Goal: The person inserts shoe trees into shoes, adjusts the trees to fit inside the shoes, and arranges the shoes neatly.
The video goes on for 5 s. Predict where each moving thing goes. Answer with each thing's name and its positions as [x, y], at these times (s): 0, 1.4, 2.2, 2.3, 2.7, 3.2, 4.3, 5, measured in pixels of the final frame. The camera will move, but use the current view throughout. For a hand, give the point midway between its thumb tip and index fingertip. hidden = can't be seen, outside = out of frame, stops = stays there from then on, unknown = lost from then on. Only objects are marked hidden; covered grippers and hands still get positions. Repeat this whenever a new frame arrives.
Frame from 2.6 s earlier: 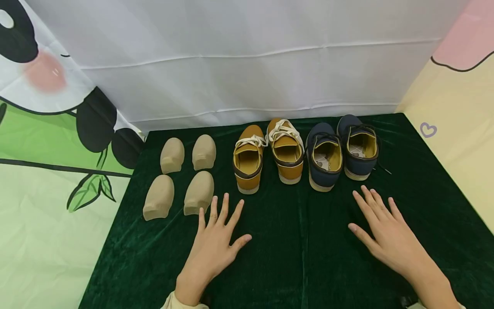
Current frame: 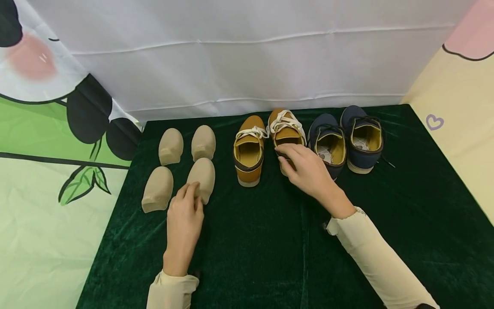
beige shoe tree: [201, 179] [225, 170] [237, 169] [237, 169] [243, 167] [245, 164] [249, 157] [249, 155]
left hand: [193, 189] [213, 181] [224, 176] [226, 175] [232, 173] [236, 167] [242, 151] [242, 147]
right hand: [270, 154] [250, 143] stops

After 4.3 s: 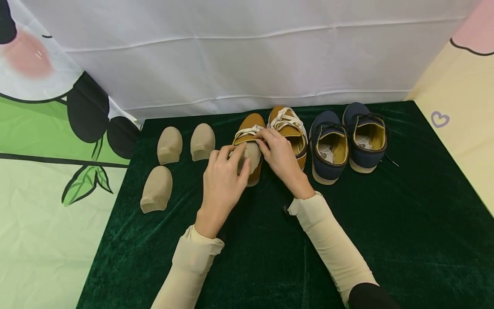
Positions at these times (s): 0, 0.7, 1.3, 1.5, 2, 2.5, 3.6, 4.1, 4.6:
left hand: [241, 151] [241, 147] [237, 143] [231, 143] [232, 143] [233, 143] stops

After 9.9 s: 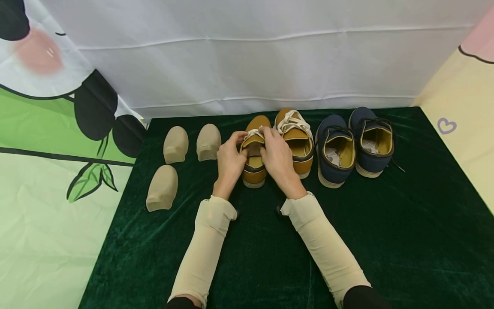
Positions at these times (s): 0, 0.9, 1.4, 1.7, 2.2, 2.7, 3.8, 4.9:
beige shoe tree: [208, 142] [208, 142] [208, 142] [208, 142] [208, 142] [208, 142] [209, 139] [239, 128]
left hand: [241, 141] [240, 141] [242, 140] [243, 139] [224, 136] [212, 138] [204, 139] [231, 131]
right hand: [253, 139] [253, 138] [253, 138] [252, 137] [255, 138] [265, 138] [288, 135] [292, 131]

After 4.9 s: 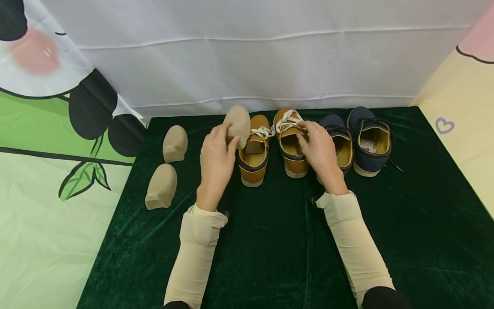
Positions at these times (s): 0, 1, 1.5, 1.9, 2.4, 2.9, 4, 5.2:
beige shoe tree: [236, 127] [275, 143] [290, 148] [296, 155] [298, 150] [300, 148] [296, 144] [296, 142]
left hand: [229, 130] [272, 145] [287, 149] [293, 153] [296, 147] [294, 140] [287, 135] [284, 141]

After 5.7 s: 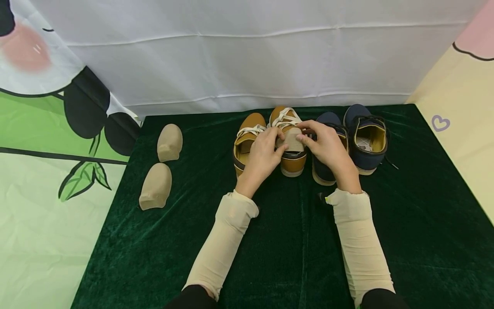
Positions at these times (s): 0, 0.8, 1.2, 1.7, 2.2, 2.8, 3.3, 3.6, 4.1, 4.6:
left hand: [279, 142] [281, 146] [281, 144] [282, 146] [282, 147] [282, 148] [282, 148] [282, 150] [282, 149] [273, 151]

